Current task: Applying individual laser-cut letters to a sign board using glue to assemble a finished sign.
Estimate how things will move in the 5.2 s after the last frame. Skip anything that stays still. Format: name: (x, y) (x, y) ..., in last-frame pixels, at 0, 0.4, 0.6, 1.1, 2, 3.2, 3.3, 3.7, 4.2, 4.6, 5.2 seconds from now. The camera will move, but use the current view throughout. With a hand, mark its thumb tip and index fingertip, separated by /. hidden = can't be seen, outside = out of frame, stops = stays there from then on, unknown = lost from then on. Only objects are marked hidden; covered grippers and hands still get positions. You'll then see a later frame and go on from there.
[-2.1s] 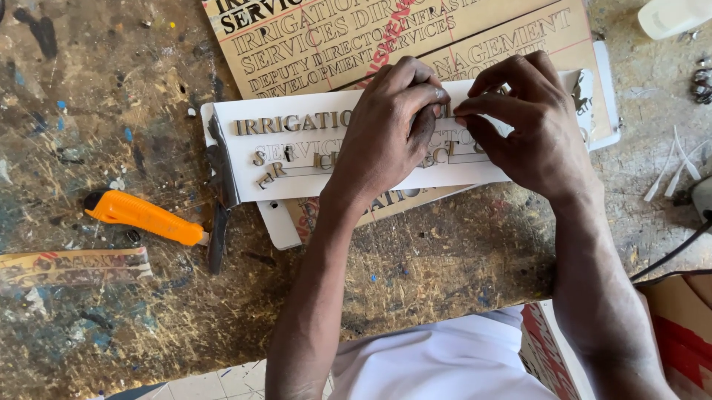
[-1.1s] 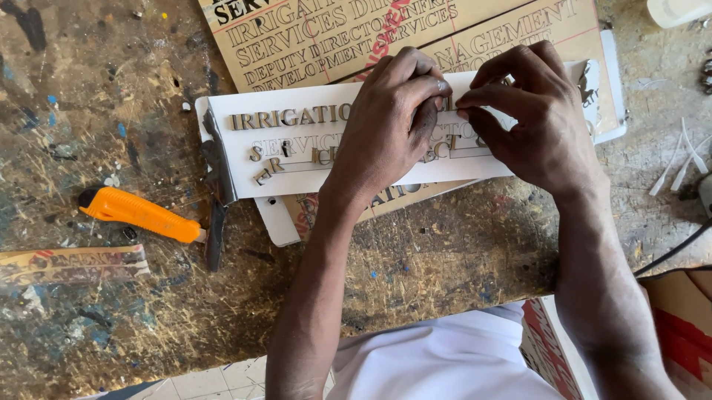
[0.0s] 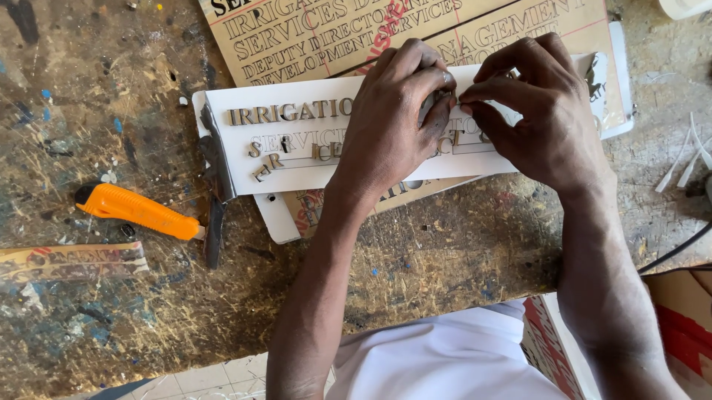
left hand: (451, 99)/(445, 90) (451, 100)/(444, 94) (451, 100)/(444, 94) (452, 98)/(447, 94) (453, 100)/(445, 95) (445, 110)/(452, 105) (447, 110)/(455, 101) (445, 104)/(452, 98) (442, 104)/(451, 95) stops
right hand: (461, 100)/(462, 96) (461, 101)/(464, 97) (464, 100)/(464, 98) (476, 87)/(473, 87) (468, 93)/(467, 97) (482, 103)/(473, 93) (481, 102)/(472, 92) (479, 101)/(469, 94) (479, 99)/(469, 95) (473, 99)/(468, 96) (472, 101)/(469, 97)

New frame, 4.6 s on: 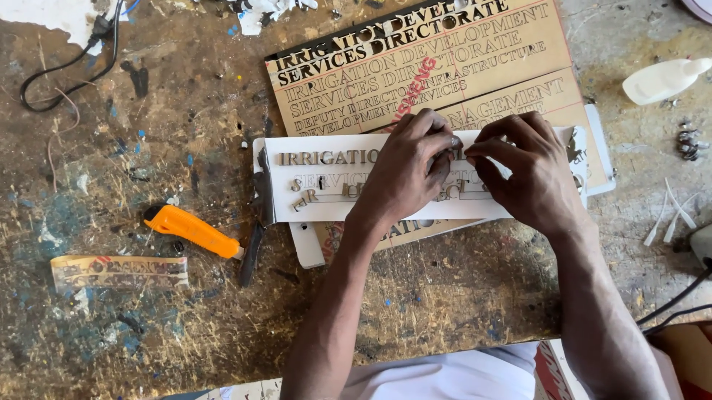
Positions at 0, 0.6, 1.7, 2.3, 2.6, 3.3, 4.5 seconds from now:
right hand: (473, 156)/(468, 153) (472, 157)/(469, 154) (471, 155)/(468, 156) (477, 164)/(469, 158) (481, 167)/(467, 161) (481, 165)/(463, 160) (479, 169)/(470, 168)

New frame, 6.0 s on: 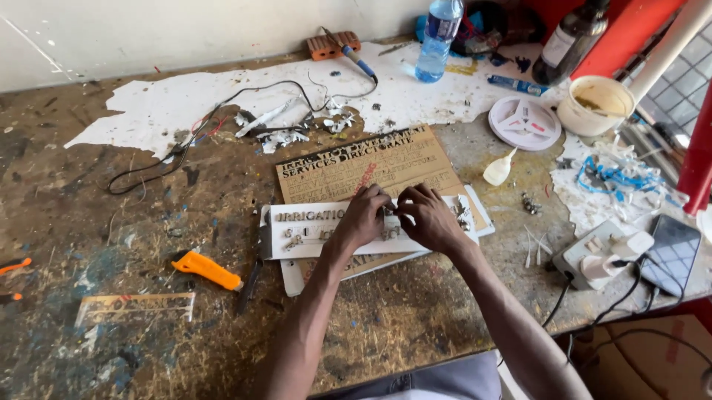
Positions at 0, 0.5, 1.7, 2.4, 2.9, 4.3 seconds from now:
right hand: (402, 218)/(398, 218) (400, 217)/(398, 218) (435, 186)/(429, 184) (506, 172)/(517, 168) (482, 177)/(510, 160) (476, 176)/(492, 181)

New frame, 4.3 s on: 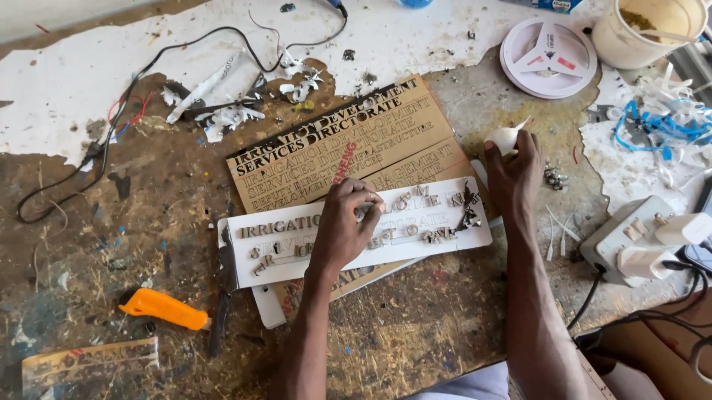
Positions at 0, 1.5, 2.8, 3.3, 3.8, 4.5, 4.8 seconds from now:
white glue squeeze bottle: (503, 140) (490, 143) (485, 136) (465, 150) (459, 157) (448, 161) (443, 163)
small laser-cut letter O: (399, 203) (406, 200) (381, 202) stops
left hand: (375, 207)/(378, 207) (399, 209)/(409, 174) (384, 208)/(381, 191) (384, 209)/(386, 192) (379, 205)/(384, 194) (383, 210)/(383, 198) (386, 211)/(385, 201)
right hand: (487, 145)/(507, 149) (472, 148)/(489, 149) (474, 138)/(490, 126) (460, 139)/(456, 145) (451, 150)/(452, 156) (431, 154)/(436, 164) (426, 156)/(433, 163)

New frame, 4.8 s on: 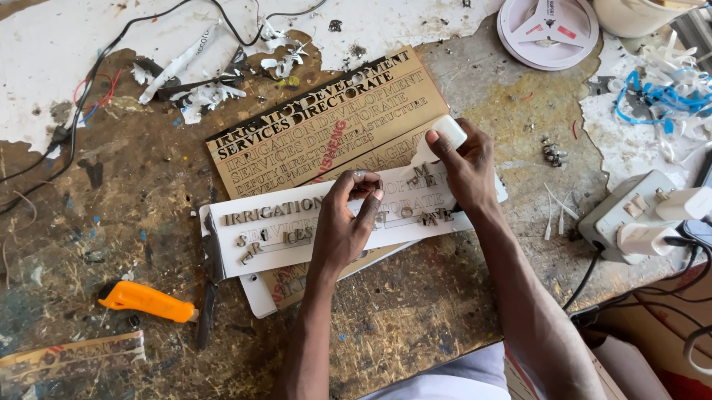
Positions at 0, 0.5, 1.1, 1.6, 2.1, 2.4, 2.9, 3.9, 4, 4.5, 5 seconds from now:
right hand: (422, 133)/(429, 141) (426, 132)/(432, 140) (426, 131)/(432, 140) (425, 132)/(430, 140) (424, 134)/(430, 140) (432, 129)/(437, 137) (427, 131)/(435, 141) (429, 127)/(434, 138) (432, 126)/(437, 138) (432, 129)/(436, 139) (439, 129)/(442, 137)

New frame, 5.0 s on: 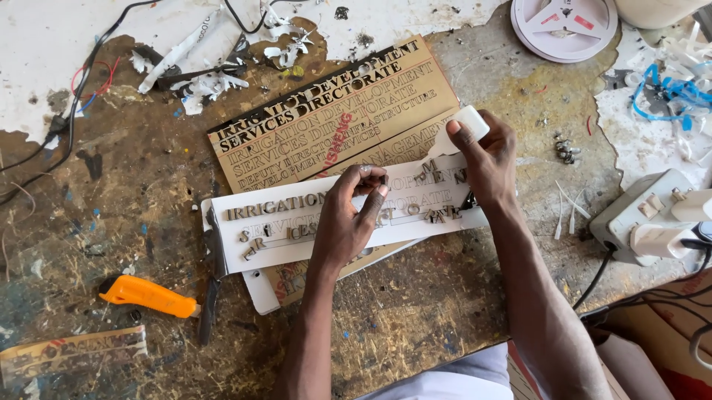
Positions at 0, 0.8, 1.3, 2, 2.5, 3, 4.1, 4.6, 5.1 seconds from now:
white glue squeeze bottle: (459, 131) (517, 107) (523, 111) stops
small laser-cut letter O: (385, 180) (382, 179) (395, 174) (399, 171) (397, 172) (397, 171) (399, 179) stops
left hand: (384, 187)/(386, 176) (381, 189)/(379, 175) (398, 182)/(389, 174) (403, 183)/(395, 166) (402, 184)/(397, 167) (396, 178)/(395, 163) (389, 174)/(391, 168) stops
right hand: (449, 123)/(452, 131) (497, 119)/(519, 97) (520, 126)/(537, 103) (416, 168)/(410, 161) (407, 174)/(399, 171) (404, 175)/(396, 165) (409, 185)/(400, 174) (406, 187)/(396, 175) (405, 186)/(394, 175)

